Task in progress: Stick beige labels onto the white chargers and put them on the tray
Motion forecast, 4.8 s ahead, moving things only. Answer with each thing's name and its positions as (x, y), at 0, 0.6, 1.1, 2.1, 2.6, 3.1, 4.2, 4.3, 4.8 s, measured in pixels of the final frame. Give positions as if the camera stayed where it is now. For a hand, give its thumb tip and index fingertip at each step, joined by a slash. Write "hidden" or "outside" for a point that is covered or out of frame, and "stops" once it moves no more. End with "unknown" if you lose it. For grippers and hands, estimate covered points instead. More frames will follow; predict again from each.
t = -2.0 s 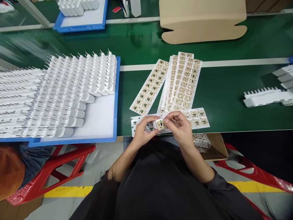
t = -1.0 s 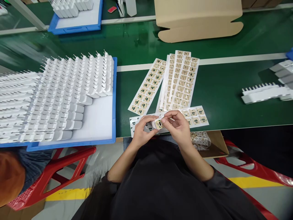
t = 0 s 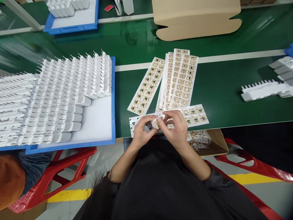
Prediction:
white charger: (155, 123) (158, 123) (157, 125) (156, 124) (153, 119) (156, 120) (243, 101) (243, 99) (246, 98)
beige label: (156, 123) (158, 122) (157, 126) (156, 123) (159, 150) hidden hidden hidden hidden
partly used label sheet: (169, 120) (169, 120) (169, 120) (169, 120) (169, 120) (169, 120) (174, 128) (174, 129) (171, 125)
left hand: (157, 127)/(155, 119) (157, 126)/(155, 122) (157, 126)/(155, 123) (157, 126)/(152, 121) (156, 125)/(149, 117) (155, 124)/(151, 116) (162, 128)/(162, 120) (162, 128)/(164, 121) (166, 130)/(168, 120)
right hand: (160, 119)/(161, 114) (154, 123)/(156, 120) (158, 122)/(156, 121) (159, 118)/(155, 119) (164, 145)/(162, 147) unknown

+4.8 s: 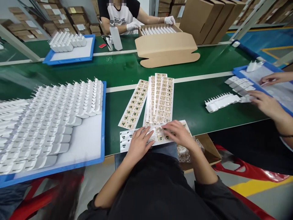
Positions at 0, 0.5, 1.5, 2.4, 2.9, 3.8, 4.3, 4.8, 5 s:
white charger: (77, 121) (77, 121) (77, 121) (100, 128) (147, 135) stops
beige label: hidden hidden (156, 135) (154, 133) (152, 143) (152, 154) (149, 136) stops
left hand: (153, 141)/(154, 132) (153, 144)/(154, 135) (146, 137)/(146, 131) (100, 131)/(89, 130) (147, 139)/(146, 129) (149, 144)/(144, 127) (150, 143)/(149, 130) stops
right hand: (167, 131)/(163, 127) (158, 142)/(155, 137) (160, 132)/(159, 132) (157, 132)/(157, 131) (155, 139)/(155, 138) (154, 145)/(155, 145) (152, 132)/(153, 129) stops

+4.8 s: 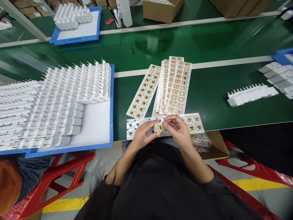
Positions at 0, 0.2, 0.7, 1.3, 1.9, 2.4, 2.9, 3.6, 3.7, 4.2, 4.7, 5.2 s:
left hand: (160, 134)/(161, 121) (160, 134)/(161, 121) (161, 134)/(162, 121) (160, 134)/(161, 122) (157, 133)/(156, 121) (158, 132)/(156, 124) (156, 131)/(153, 124) (159, 132)/(156, 123) (159, 133)/(157, 123) (160, 134)/(159, 125) stops
right hand: (164, 123)/(165, 120) (164, 123)/(165, 121) (163, 123)/(165, 121) (162, 123)/(164, 120) (159, 128)/(157, 120) (157, 124)/(157, 123) (156, 126)/(155, 122) (159, 124)/(158, 124) (160, 125)/(158, 126) (161, 130)/(161, 123) (160, 124)/(160, 125) (159, 124)/(159, 124)

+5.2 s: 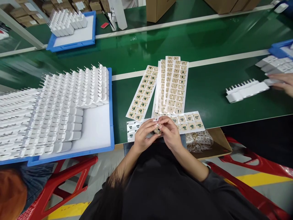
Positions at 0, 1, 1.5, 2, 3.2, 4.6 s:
white charger: (157, 129) (157, 127) (154, 124) (155, 125) (226, 101) (226, 101)
left hand: (159, 134)/(158, 126) (158, 134)/(156, 125) (155, 130)/(151, 120) (158, 132)/(152, 124) (163, 129)/(163, 120) (101, 122)/(96, 117)
right hand: (158, 125)/(159, 125) (162, 133)/(159, 134) (194, 134)/(195, 137) unknown

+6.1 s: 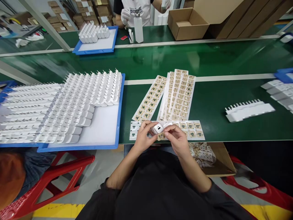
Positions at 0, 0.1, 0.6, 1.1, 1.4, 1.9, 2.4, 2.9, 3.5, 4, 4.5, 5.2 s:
beige label: (161, 136) (159, 134) (160, 129) (160, 130) (159, 129) (158, 130) (157, 129) (156, 127) (156, 130) (155, 130) (156, 131) (176, 157)
left hand: (159, 134)/(158, 124) (159, 134)/(158, 124) (159, 134)/(157, 125) (158, 134)/(157, 125) (158, 134)/(157, 125) (159, 134)/(158, 125) (158, 133)/(158, 126) (156, 133)/(153, 125) (156, 133)/(152, 130) (156, 133)/(151, 130) (156, 133)/(152, 129) (157, 132)/(153, 124)
right hand: (164, 131)/(165, 132) (164, 130)/(165, 131) (163, 126)/(165, 126) (163, 126)/(165, 126) (163, 127)/(165, 126) (161, 127)/(164, 126) (160, 127)/(162, 125) (158, 132)/(159, 124) (157, 126)/(158, 126) (158, 127)/(157, 126) (157, 126)/(157, 126) (178, 152)/(178, 155)

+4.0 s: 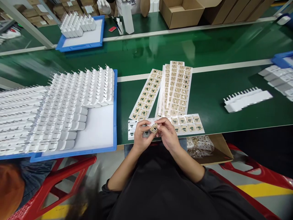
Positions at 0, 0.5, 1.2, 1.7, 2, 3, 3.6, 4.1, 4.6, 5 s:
white charger: (154, 128) (154, 128) (155, 125) (154, 124) (155, 125) hidden (224, 111) stops
white charger: (81, 126) (81, 126) (81, 126) (81, 126) (81, 126) (81, 126) (81, 126) (118, 125) (155, 123) (161, 124)
beige label: (154, 128) (155, 129) (177, 152) hidden hidden hidden hidden hidden hidden hidden
left hand: (155, 131)/(150, 129) (155, 131)/(151, 127) (157, 130)/(151, 122) (156, 129)/(152, 121) (155, 130)/(152, 122) (153, 127)/(153, 121) (80, 123)/(64, 118) (81, 127)/(71, 129) (156, 125)/(152, 121) (163, 128)/(160, 122)
right hand: (157, 125)/(156, 124) (155, 124)/(156, 124) (179, 147)/(179, 150) unknown

